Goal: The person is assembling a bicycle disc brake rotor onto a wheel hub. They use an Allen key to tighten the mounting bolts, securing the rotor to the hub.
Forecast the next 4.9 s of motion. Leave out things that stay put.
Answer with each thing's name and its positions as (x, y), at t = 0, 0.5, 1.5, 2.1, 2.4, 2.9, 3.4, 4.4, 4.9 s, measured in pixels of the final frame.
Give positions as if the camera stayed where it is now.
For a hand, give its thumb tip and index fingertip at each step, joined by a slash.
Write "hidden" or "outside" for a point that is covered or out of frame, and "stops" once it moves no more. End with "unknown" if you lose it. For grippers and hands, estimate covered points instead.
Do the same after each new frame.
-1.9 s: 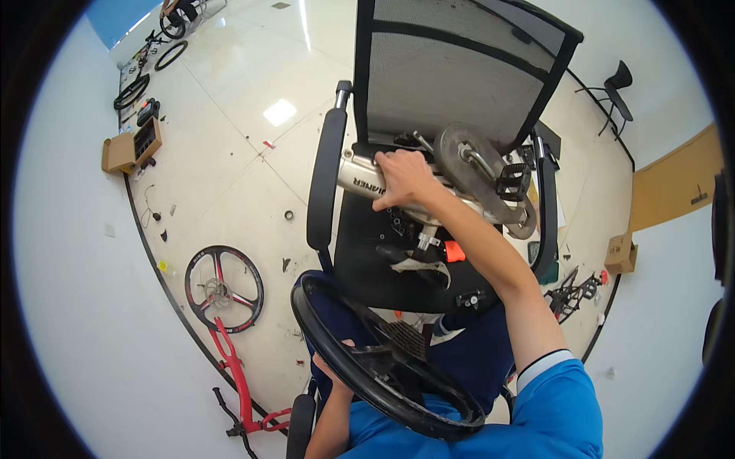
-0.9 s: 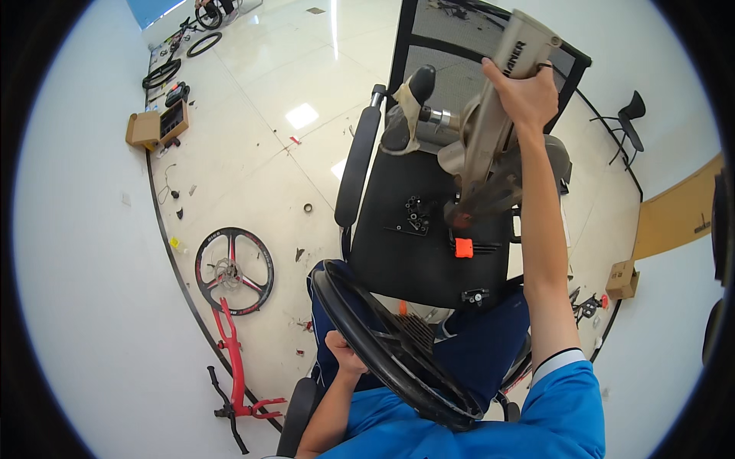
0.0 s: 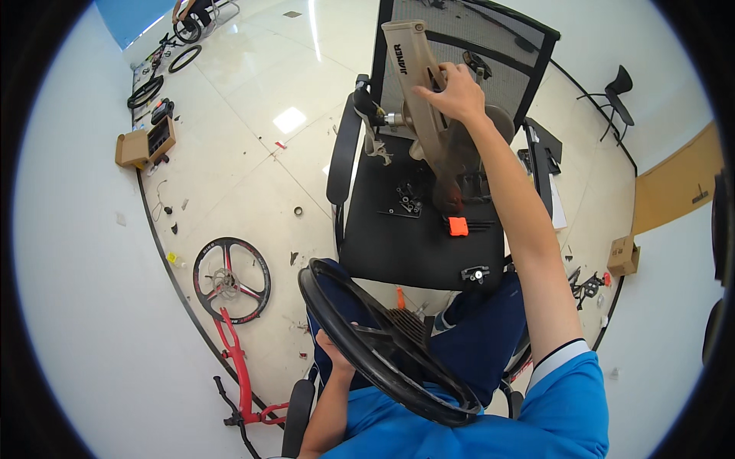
beige folding bicycle frame with crankset: (434, 140) (427, 132) (456, 137) stops
black bicycle wheel with disc brake rotor: (387, 344) (388, 338) (419, 284) (445, 224) (443, 215) (439, 211) stops
black Allen key: hidden hidden hidden (544, 250) (570, 257) (557, 300) (546, 341) (542, 370) (541, 371)
left hand: (360, 332)/(355, 336) (352, 321)/(353, 325) (367, 266)/(364, 296) (405, 203)/(403, 234) (413, 192)/(405, 218) (405, 186)/(398, 208) (455, 269)/(458, 258) (490, 359)/(504, 347) (485, 360)/(497, 350)
right hand: (417, 91)/(443, 72) (412, 98)/(432, 89) (533, 235)/(526, 236) (528, 245)/(527, 242) (548, 247)/(550, 251) (516, 284)/(539, 293) (506, 310)/(535, 313) (494, 347)/(530, 335) (500, 354)/(530, 332)

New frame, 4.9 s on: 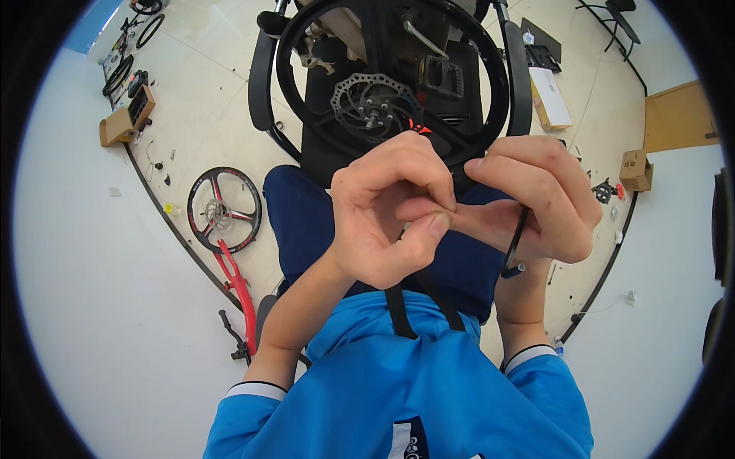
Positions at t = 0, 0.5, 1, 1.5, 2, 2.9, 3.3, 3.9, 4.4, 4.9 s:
black Allen key: (516, 241) (527, 241) (524, 275) (524, 272) (515, 282) (496, 303) (491, 304) (491, 290) (483, 295) (478, 295)
left hand: (431, 223)/(442, 204) (439, 230)/(449, 197) (444, 208)/(458, 188) (449, 196)/(461, 190) (450, 210)/(458, 194) (443, 223)/(455, 207) (441, 229)/(451, 208) (431, 199)/(447, 196) (437, 224)/(441, 209) (440, 227)/(441, 211)
right hand: (440, 205)/(483, 167) (427, 215)/(491, 163) (431, 226)/(485, 210) (450, 214)/(485, 212) (440, 221)/(494, 229) (451, 253)/(483, 241) (451, 258)/(482, 246) (452, 241)/(474, 223) (453, 257)/(483, 243) (453, 262)/(478, 239)

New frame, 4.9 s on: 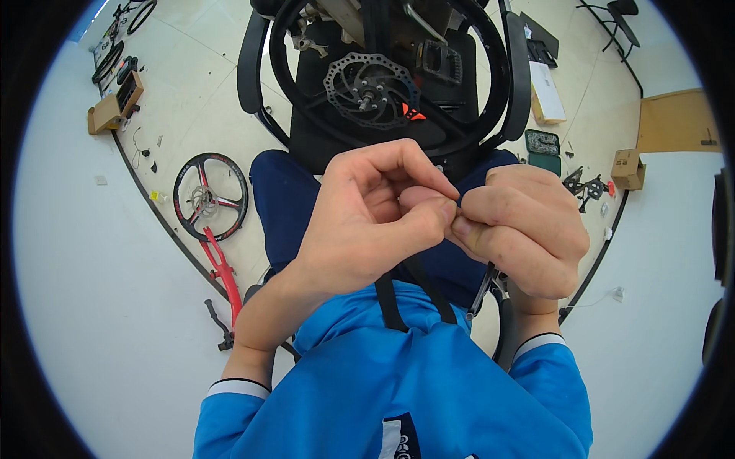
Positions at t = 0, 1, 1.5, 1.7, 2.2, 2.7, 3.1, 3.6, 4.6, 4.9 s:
black Allen key: (483, 287) (486, 296) (465, 275) (470, 270) (491, 285) (498, 289) (478, 259) (461, 234) (499, 274) (498, 266)
left hand: (445, 212)/(445, 196) (430, 205)/(445, 187) (421, 207)/(439, 179) (423, 201)/(444, 174) (419, 203)/(449, 180) (420, 209)/(453, 185) (415, 193)/(437, 168) (391, 190)/(407, 169) (408, 213)/(424, 174) (407, 211)/(423, 174)
right hand: (456, 251)/(485, 227) (435, 236)/(481, 239) (453, 233)/(478, 224) (455, 230)/(480, 216) (444, 232)/(490, 230) (439, 234)/(492, 239) (436, 206)/(456, 197) (420, 195)/(462, 208) (411, 209)/(481, 213) (406, 210)/(479, 208)

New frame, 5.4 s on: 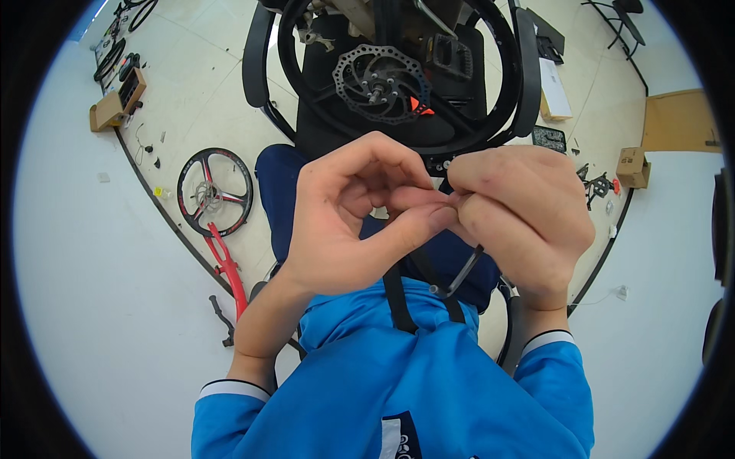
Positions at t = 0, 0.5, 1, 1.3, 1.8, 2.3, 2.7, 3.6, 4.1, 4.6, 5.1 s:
black Allen key: (465, 270) (477, 300) (495, 316) (492, 315) (479, 320) (422, 137) (402, 109) (513, 72) (413, 98) (403, 91) (406, 87)
left hand: (435, 204)/(437, 181) (429, 201)/(427, 196) (422, 207)/(416, 212) (422, 214)/(416, 212) (427, 208)/(426, 199) (415, 163)/(416, 170) (395, 100)/(396, 102) (379, 53)/(377, 57) (382, 56)/(377, 53) (385, 89)/(387, 76) (402, 99)/(400, 87)
right hand: (438, 224)/(477, 210) (439, 258)/(465, 238) (428, 272)/(474, 242) (427, 267)/(474, 243) (431, 260)/(461, 247) (419, 167)/(431, 153) (404, 117)/(403, 117) (504, 63)/(508, 68) (427, 109)/(427, 108) (409, 102)/(412, 96) (416, 100)/(418, 97)

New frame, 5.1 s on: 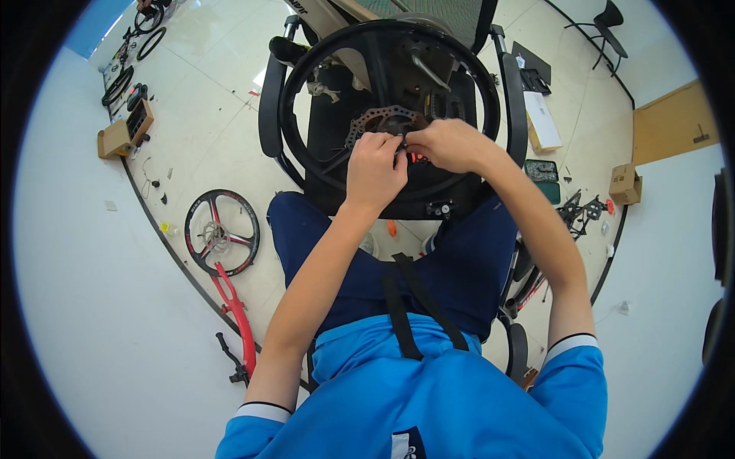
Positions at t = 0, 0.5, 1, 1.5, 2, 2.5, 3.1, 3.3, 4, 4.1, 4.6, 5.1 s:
black Allen key: (405, 140) (413, 131) (414, 133) (425, 125) (411, 130) (415, 143) (421, 158) stops
left hand: (402, 152)/(400, 141) (404, 144)/(401, 143) (404, 146)/(400, 144) (407, 146)/(402, 144) (410, 147)/(403, 147) (415, 146)/(403, 138) (412, 150)/(407, 145) (414, 170)/(412, 164) (412, 155)/(405, 151) (412, 156)/(406, 152) (410, 160)/(406, 152) (410, 163)/(405, 154)
right hand: (415, 152)/(416, 149) (417, 133)/(430, 118) (419, 136)/(436, 125) (435, 103)/(440, 97) (422, 83)/(431, 113) (380, 91)/(394, 109) (371, 101)/(387, 117) (447, 123)/(454, 150) (469, 148)/(466, 169) stops

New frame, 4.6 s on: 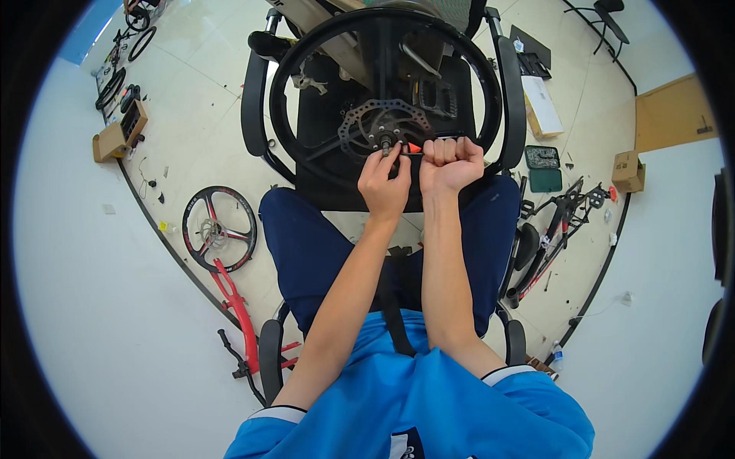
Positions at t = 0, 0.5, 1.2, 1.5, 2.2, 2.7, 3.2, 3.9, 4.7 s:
black Allen key: (416, 154) (415, 153) (413, 155) (413, 152) (402, 145) (395, 166) (397, 163) (398, 151) (404, 150)
left hand: (400, 152)/(396, 143) (400, 155)/(395, 146) (398, 152)/(394, 144) (398, 152)/(394, 144) (400, 152)/(396, 144) (381, 160)/(379, 154) (383, 158)/(383, 151) stops
right hand: (468, 138)/(460, 161) (466, 136)/(460, 159) (460, 144)/(453, 167) (457, 129)/(456, 153) (416, 100)/(425, 126) (446, 168)/(440, 188) (437, 159)/(439, 179) (426, 117)/(427, 134) (423, 145)/(424, 138)

